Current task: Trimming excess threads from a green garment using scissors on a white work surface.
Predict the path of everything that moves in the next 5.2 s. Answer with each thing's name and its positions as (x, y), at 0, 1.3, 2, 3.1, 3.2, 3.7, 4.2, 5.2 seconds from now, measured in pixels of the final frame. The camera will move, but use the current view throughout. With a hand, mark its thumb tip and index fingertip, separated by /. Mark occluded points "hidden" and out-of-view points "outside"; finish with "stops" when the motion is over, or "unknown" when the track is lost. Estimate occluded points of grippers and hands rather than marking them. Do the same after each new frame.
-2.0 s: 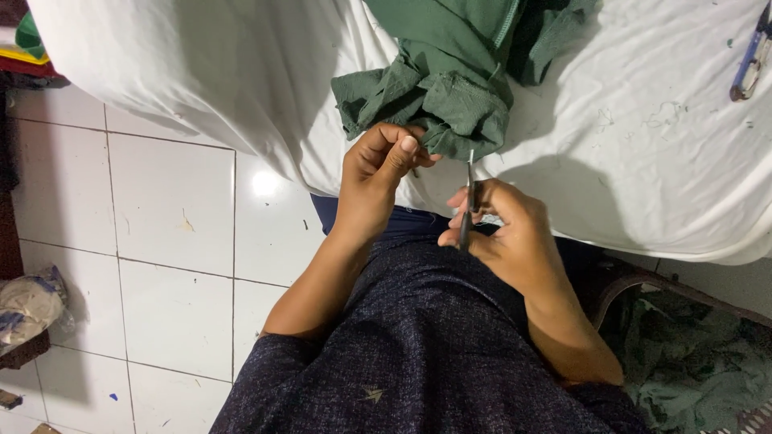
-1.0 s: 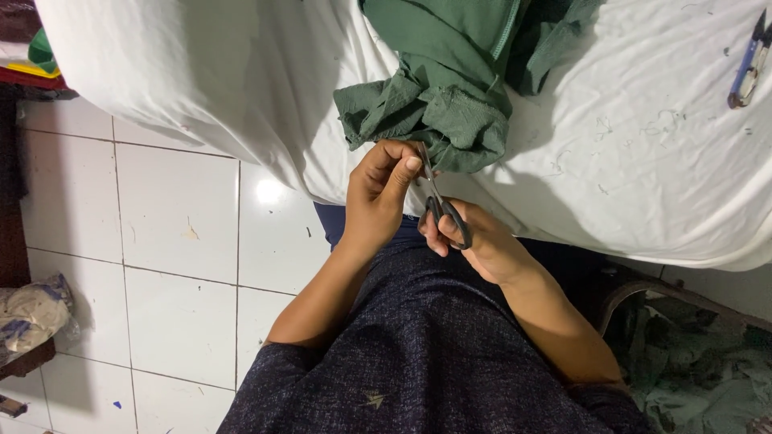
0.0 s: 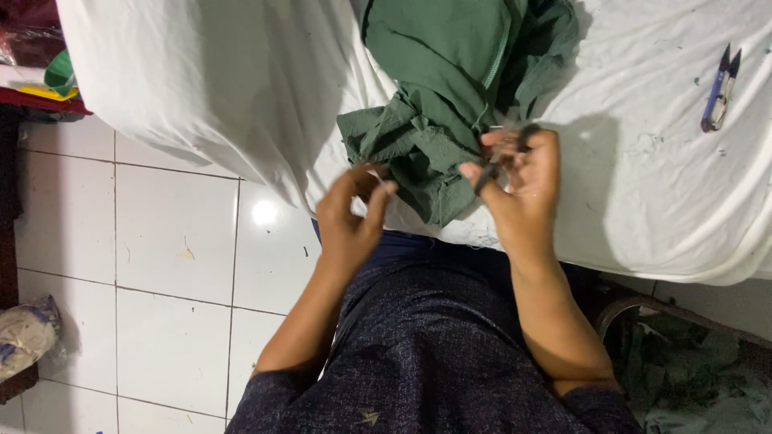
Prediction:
green garment: (446, 96) (452, 81) (455, 86) (453, 86) (454, 87) (452, 89) (450, 91) (449, 84)
black-handled scissors: (504, 151) (519, 133) (511, 133) (485, 137) (478, 138) (551, 137) (482, 146) (585, 156)
left hand: (399, 182)/(385, 179) (418, 158)/(424, 143) (456, 145)/(425, 123) (452, 136)/(423, 117) (454, 136)/(425, 119) (453, 139)/(420, 121) (455, 140)/(420, 123) (445, 147)/(409, 130)
right hand: (460, 164)/(502, 140) (487, 146)/(526, 138) (473, 136)/(515, 125) (467, 137)/(493, 135) (458, 139)/(490, 137) (527, 133)/(565, 135) (484, 152)/(493, 141) (561, 142)/(599, 149)

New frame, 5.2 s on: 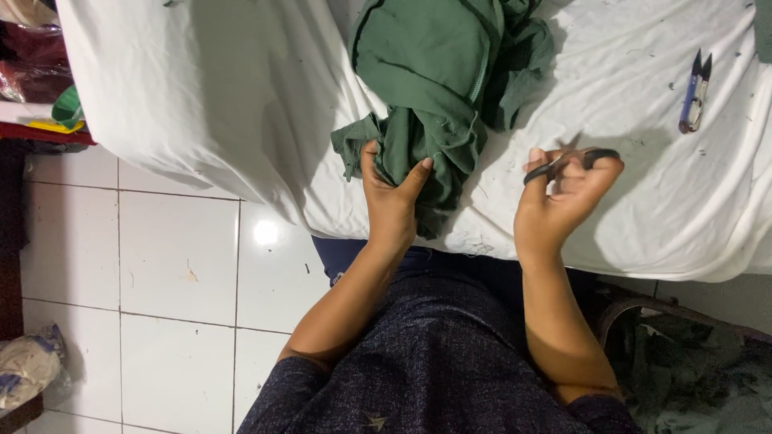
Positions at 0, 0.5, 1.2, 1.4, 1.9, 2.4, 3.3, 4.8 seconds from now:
green garment: (434, 99) (434, 100) (427, 110) (425, 104) (493, 93) (479, 101) (477, 106) (475, 98)
black-handled scissors: (567, 160) (459, 166) (426, 44) (431, 13) (562, 60) (693, 107) (550, 173) (550, 184)
left hand: (433, 158)/(399, 143) (433, 165)/(398, 147) (429, 165)/(394, 144) (421, 160)/(386, 138) (407, 148)/(377, 119) (404, 151)/(377, 123) (424, 153)/(390, 125) (440, 180)/(385, 129)
right hand: (543, 148)/(579, 153) (450, 154)/(462, 158) (400, 90)/(452, 32) (429, 49)/(435, 0) (542, 62)/(604, 52) (659, 108)/(716, 111) (505, 152)/(546, 156) (520, 167)/(550, 172)

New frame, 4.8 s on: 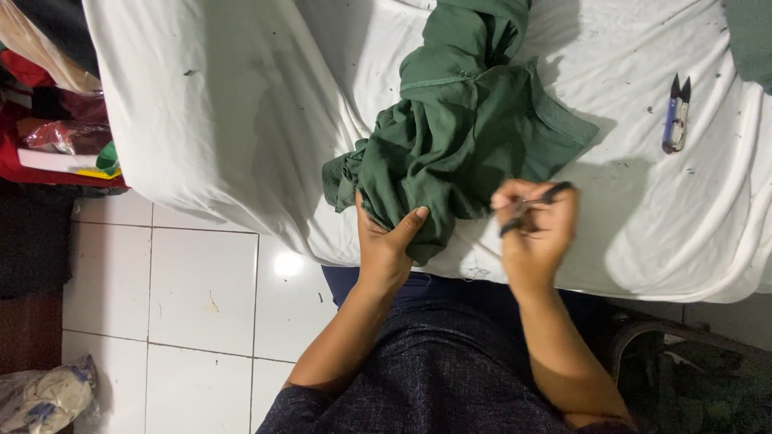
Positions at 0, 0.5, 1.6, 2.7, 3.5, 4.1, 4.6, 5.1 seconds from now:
black-handled scissors: (528, 207) (428, 210) (557, 168) (535, 212) (464, 217) (546, 192) (576, 217) (503, 196)
left hand: (426, 207)/(375, 163) (430, 215)/(391, 172) (418, 205)/(430, 190) (435, 195)/(422, 198) (418, 204)/(415, 211) (416, 258)/(413, 256) (475, 205)/(468, 207) (446, 238)/(439, 241)
right hand: (499, 192)/(527, 195) (421, 194)/(432, 192) (540, 176)/(568, 164) (499, 210)/(531, 200) (464, 214)/(468, 204) (521, 191)/(551, 181) (535, 222)/(561, 209) (486, 196)/(510, 188)

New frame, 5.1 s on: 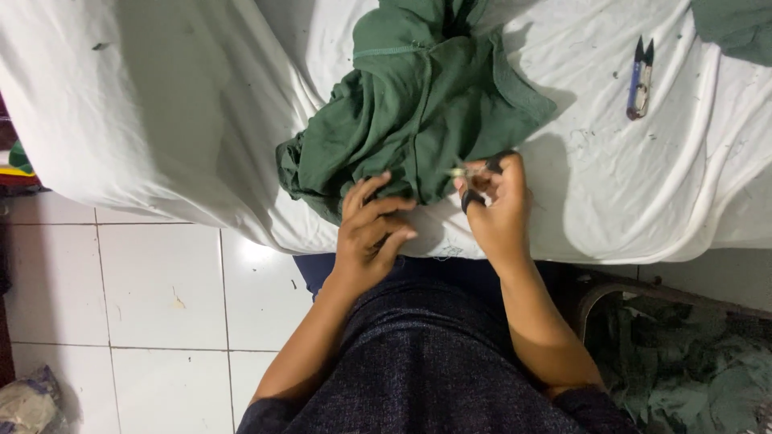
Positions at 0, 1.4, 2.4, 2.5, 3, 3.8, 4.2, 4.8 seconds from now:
green garment: (408, 115) (410, 124) (407, 120) (409, 124) (425, 107) (420, 106) (422, 109) (416, 94)
black-handled scissors: (474, 178) (570, 187) (442, 39) (459, 43) (507, 125) (461, 158) (443, 175) (494, 141)
left hand: (418, 227)/(412, 230) (368, 182)/(359, 158) (349, 185)/(347, 175) (343, 177)/(339, 164) (413, 87)/(413, 71) (413, 98)/(412, 89) (388, 110)/(399, 115) (430, 224)/(425, 228)
right hand: (457, 179)/(481, 169) (531, 179)/(574, 171) (418, 51)/(451, 33) (429, 57)/(467, 39) (467, 122)/(506, 99) (436, 180)/(452, 163) (444, 185)/(429, 204) (458, 152)/(474, 130)

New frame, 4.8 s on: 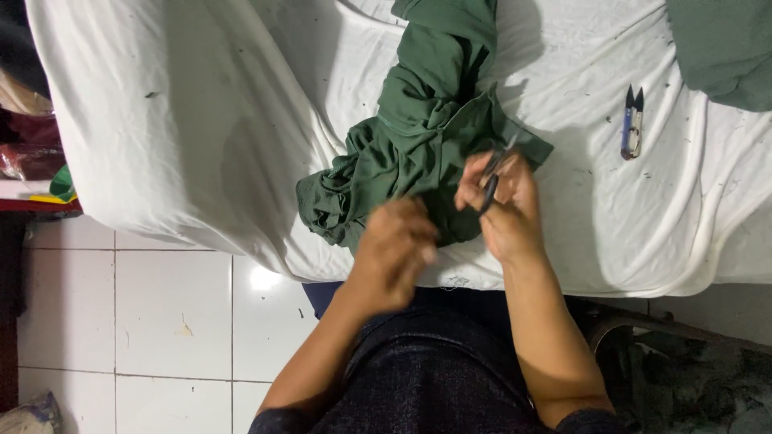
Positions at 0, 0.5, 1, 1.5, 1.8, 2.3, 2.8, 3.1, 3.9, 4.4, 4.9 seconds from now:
green garment: (422, 133) (428, 145) (410, 153) (404, 111) (405, 112) (400, 121) (397, 127) (398, 133) (393, 134) (397, 133) (396, 126)
black-handled scissors: (495, 175) (510, 120) (435, 141) (533, 118) (409, 178) (537, 174) (451, 188) (542, 202) (525, 181) (422, 198) (424, 182)
left hand: (436, 251)/(431, 255) (340, 187)/(331, 179) (310, 170)/(314, 174) (306, 160)/(306, 165) (334, 172)/(335, 169) (331, 184)/(311, 170) (349, 185)/(340, 169) (336, 185)/(338, 184) (336, 250)/(338, 262) (338, 180)/(335, 180) (328, 190)/(335, 190)
right hand: (461, 184)/(476, 164) (484, 124)/(521, 114) (430, 151)/(453, 124) (518, 125)/(540, 111) (381, 178)/(410, 166) (505, 161)/(542, 164) (417, 181)/(446, 166) (519, 184)/(550, 185) (513, 189)/(541, 177) (409, 201)/(422, 190) (430, 185)/(419, 159)

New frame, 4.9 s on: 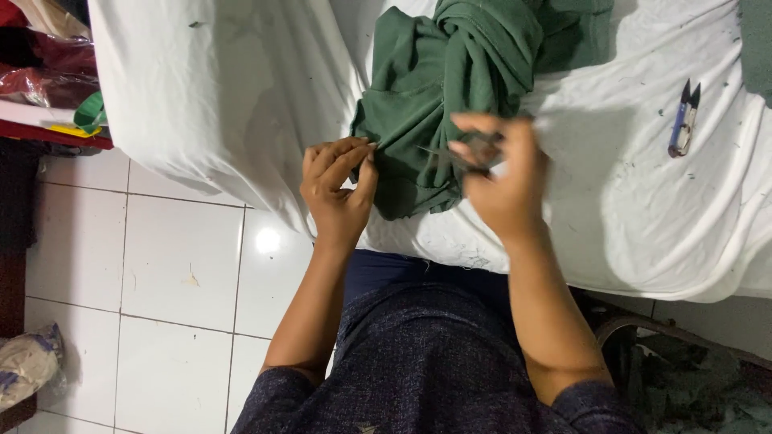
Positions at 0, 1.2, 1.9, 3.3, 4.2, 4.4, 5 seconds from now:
green garment: (452, 90) (480, 81) (477, 77) (482, 76) (465, 86) (465, 86) (455, 97)
black-handled scissors: (470, 154) (572, 121) (504, 154) (453, 138) (534, 135) (556, 131) (502, 145)
left hand: (368, 151)/(376, 152) (458, 108)/(459, 108) (388, 53)/(390, 57) (429, 105)/(437, 108) (435, 171)/(431, 179) (459, 262)/(466, 253) (360, 153)/(357, 145)
right hand: (474, 159)/(470, 128) (530, 112)/(569, 114) (469, 173)/(487, 153) (450, 127)/(428, 168) (523, 142)/(500, 145) (515, 148)/(516, 140) (468, 152)/(500, 145)

